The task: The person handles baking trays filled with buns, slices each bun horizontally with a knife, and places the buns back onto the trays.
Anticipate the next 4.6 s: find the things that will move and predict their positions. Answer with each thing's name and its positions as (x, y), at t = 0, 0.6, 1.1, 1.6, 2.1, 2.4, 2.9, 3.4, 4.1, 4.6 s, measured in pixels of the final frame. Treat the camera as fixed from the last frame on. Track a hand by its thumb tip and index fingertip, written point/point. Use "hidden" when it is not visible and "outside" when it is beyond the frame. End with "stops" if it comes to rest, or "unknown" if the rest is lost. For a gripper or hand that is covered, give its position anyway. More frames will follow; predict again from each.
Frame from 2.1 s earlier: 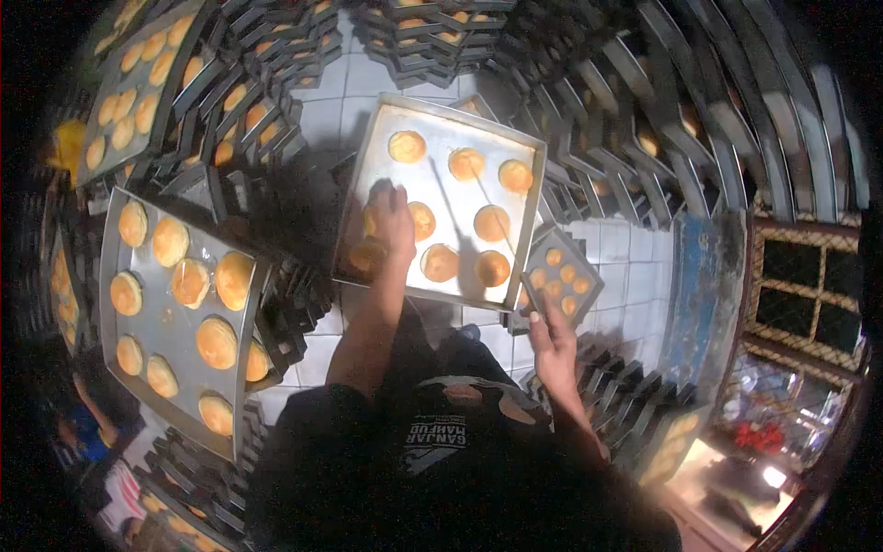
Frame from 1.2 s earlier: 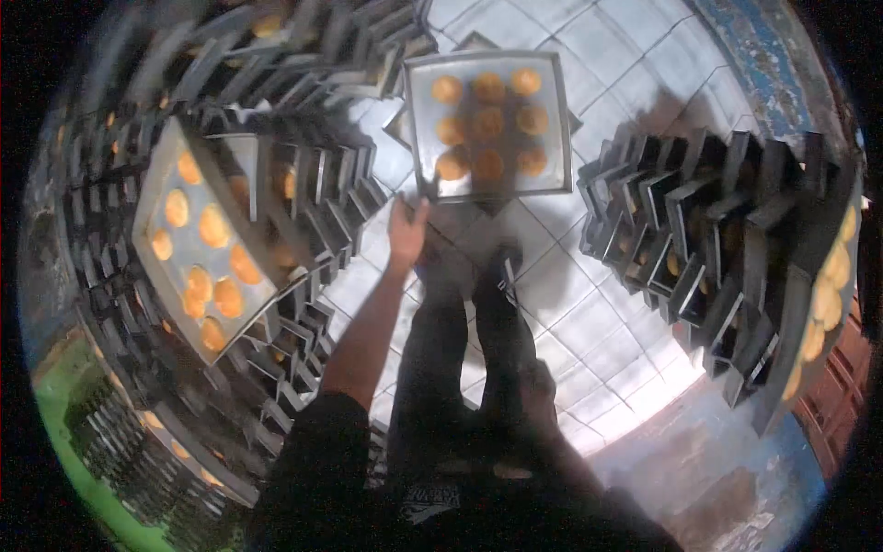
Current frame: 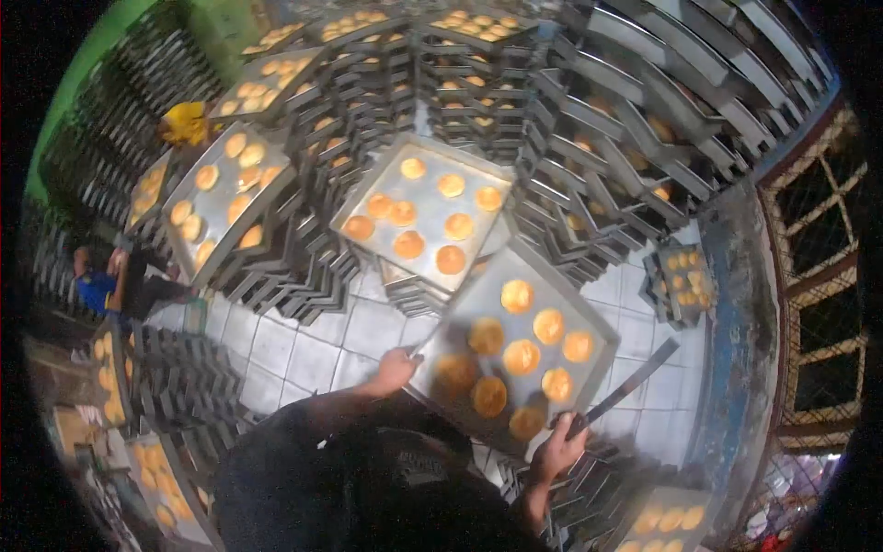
long knife with black handle: (624, 388) (483, 257) (450, 219) (435, 178) (426, 177) (422, 168) (393, 158) (395, 149) (386, 164) (384, 173)
square metal baking tray: (516, 352) (416, 195) (417, 188) stops
round golden bun: (457, 373) (379, 234) (383, 222) (397, 235) (371, 189) (367, 170) (374, 148) (385, 151) (385, 176) (388, 181)
round golden bun: (486, 335) (378, 203) stops
round golden bun: (490, 396) (419, 226) (422, 219) stops
round golden bun: (526, 422) (462, 216) (467, 202) stops
round golden bun: (517, 295) (373, 169) stops
round golden bun: (520, 357) (412, 191) (416, 185) stops
round golden bun: (549, 326) (408, 161) stops
left hand: (423, 356)/(417, 359) (357, 255)/(356, 258) (384, 216)/(387, 221) (409, 245)/(401, 229) (363, 178)/(376, 176) (349, 159)/(368, 156) (356, 133)/(376, 133) (370, 135)/(387, 136) (381, 153)/(386, 156) (380, 159)/(387, 163)
right hand: (569, 415)/(562, 416) (458, 284)/(464, 284) (432, 241)/(436, 245) (426, 214)/(429, 219) (440, 226)/(442, 232) (430, 214)/(429, 215) (408, 204)/(419, 184) (410, 190)/(421, 174) (407, 204)/(409, 186) (407, 208)/(405, 194)

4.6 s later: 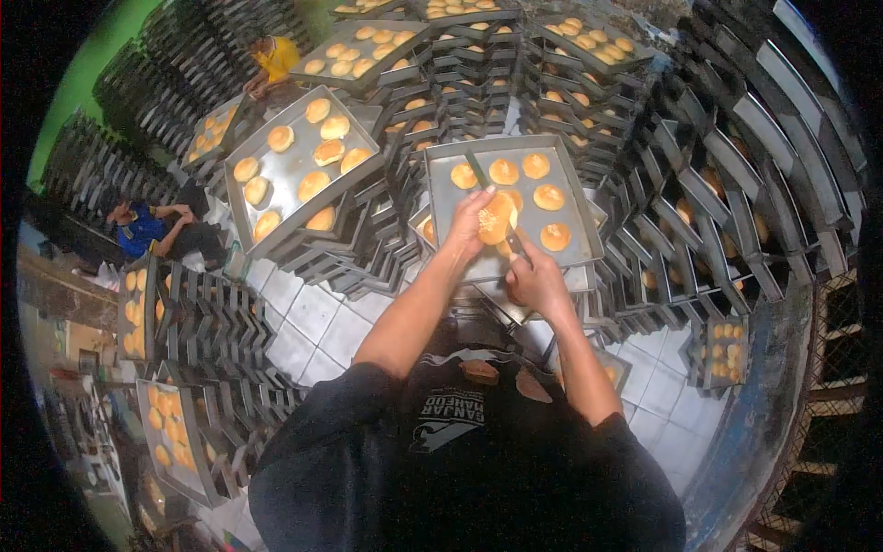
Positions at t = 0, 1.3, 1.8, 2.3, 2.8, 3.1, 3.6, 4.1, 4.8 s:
long knife with black handle: (497, 210) (527, 303) (511, 242) (499, 181) (471, 191) (482, 170) (486, 195) (495, 210) (506, 218)
round golden bun: (497, 217) (475, 243) (472, 250) stops
round golden bun: (467, 210) (467, 210) (465, 209) (465, 182) (434, 182) (463, 179) (454, 185) (466, 190) (478, 191)
left hand: (493, 188)/(498, 192) (458, 217)/(469, 226) (469, 202)/(449, 202) (443, 174)/(461, 169) (405, 169)/(424, 167) (440, 157)/(458, 158) (426, 161)/(447, 162) (444, 160)/(457, 164) (448, 162)/(466, 167)
right hand: (515, 258)/(513, 237) (554, 350)/(553, 338) (525, 292)/(525, 286) (512, 222)/(514, 209) (513, 233)/(506, 216) (524, 214)/(511, 195) (527, 233)/(516, 219) (537, 247)/(525, 233) (537, 256)/(527, 240)

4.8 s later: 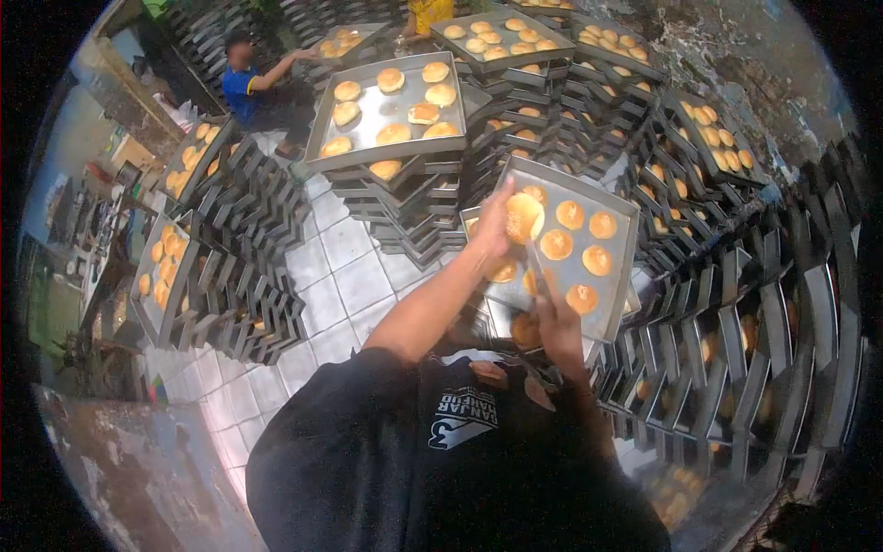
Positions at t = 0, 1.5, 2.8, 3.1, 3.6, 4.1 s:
long knife with black handle: (533, 255) (583, 274) (575, 232) (549, 256) stops
round golden bun: (538, 282) (545, 290) (560, 240) (534, 217) (543, 229) (555, 243)
left hand: (510, 177)/(525, 190) (550, 287)/(556, 290) (569, 210)/(571, 220) (537, 186)/(542, 197) (540, 198)/(552, 218) (545, 213)/(565, 237)
right hand: (540, 305)/(542, 286) (573, 323)/(576, 312) (568, 294)/(575, 280) (553, 311)/(558, 292) (551, 303)/(554, 292) (549, 296)/(555, 288)

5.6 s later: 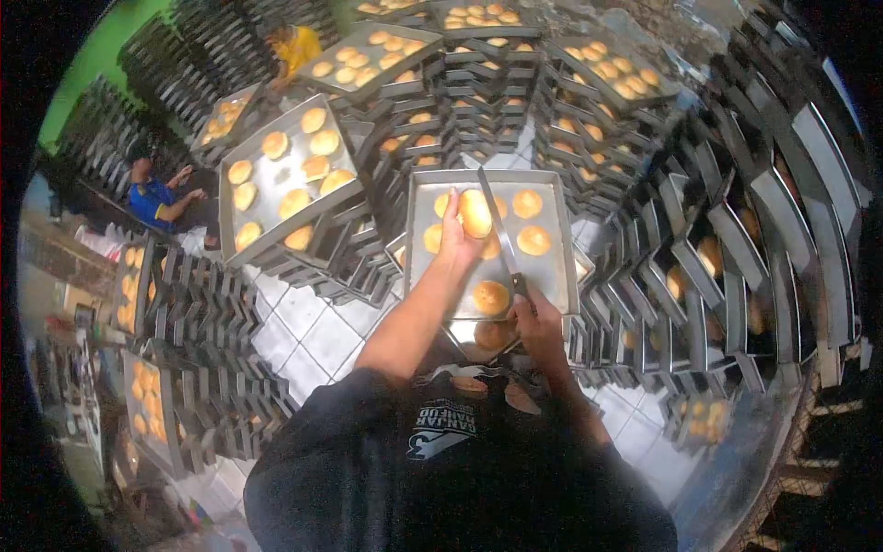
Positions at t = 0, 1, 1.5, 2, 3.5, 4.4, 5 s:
long knife with black handle: (499, 232) (505, 220) (513, 272) (524, 300) (464, 232) (503, 278) (504, 260)
round golden bun: (436, 239) (436, 239) (436, 239) (436, 239) (434, 210) (432, 249) (429, 241)
round golden bun: (475, 214) (497, 232) (492, 237) (510, 255) (544, 286) stops
left hand: (448, 188)/(472, 191) (487, 201)/(498, 205) (492, 208)/(492, 211) (514, 224)/(518, 229) (410, 187)/(434, 186) (427, 212)/(428, 217) (468, 203)/(454, 195)
right hand: (520, 298)/(519, 280) (520, 281)/(521, 264) (532, 318)/(531, 298) (534, 344)/(533, 340) (488, 284)/(487, 268) (512, 325)/(517, 310) (508, 315)/(513, 304)

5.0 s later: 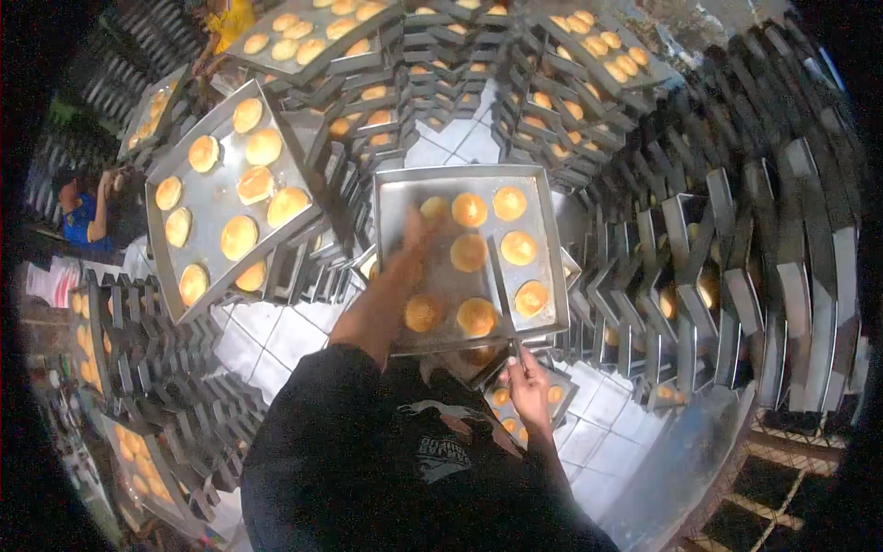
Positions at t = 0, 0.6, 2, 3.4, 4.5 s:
long knife with black handle: (504, 297) (481, 285) (488, 334) (502, 329) (496, 310)
round golden bun: (433, 213) (431, 225) (449, 286) (410, 221) (410, 221)
left hand: (450, 216)/(429, 203) (397, 199)/(424, 202) (454, 264)/(455, 259) (479, 240)/(473, 230) (426, 220)/(448, 225)
right hand: (513, 362)/(515, 345) (509, 355)/(512, 323) (513, 381)/(503, 359) (511, 383)/(511, 368) (518, 376)/(520, 350)

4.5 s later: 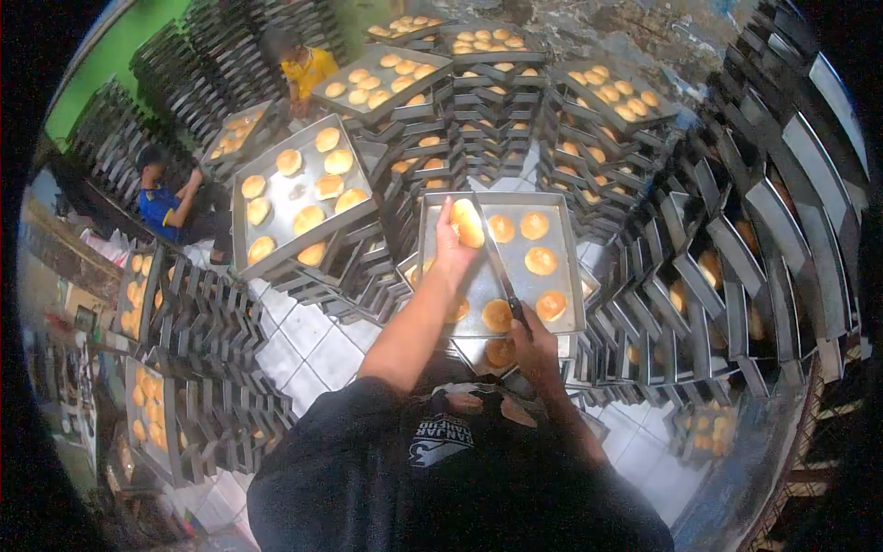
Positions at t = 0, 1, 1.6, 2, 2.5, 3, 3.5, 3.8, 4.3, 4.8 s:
long knife with black handle: (497, 262) (492, 246) (500, 263) (500, 268) (483, 247) (518, 325) (528, 307) (531, 235) (496, 245) (505, 259)
round golden bun: (468, 224) (473, 227) (489, 251) (490, 253) (489, 253) (481, 269) stops
round golden bun: (499, 229) (499, 229) (499, 229) (499, 229) (499, 229) (499, 229) (505, 238) (498, 206) (465, 206) (473, 217)
left hand: (449, 197)/(464, 202) (454, 194)/(470, 201) (467, 211)/(488, 225) (469, 218)/(490, 231) (456, 219)/(484, 232) (478, 220)/(474, 225) (510, 229)/(502, 229) (480, 192)/(501, 199) (445, 184)/(463, 186) (455, 192)/(472, 196)
right hand: (516, 325)/(520, 305) (511, 297)/(515, 280) (518, 307)/(518, 284) (517, 308)/(515, 292) (497, 290)/(497, 283) (522, 381)/(523, 375) (531, 355)/(533, 345) (538, 296)/(543, 281) (515, 305)/(518, 289) (521, 313)/(524, 298)

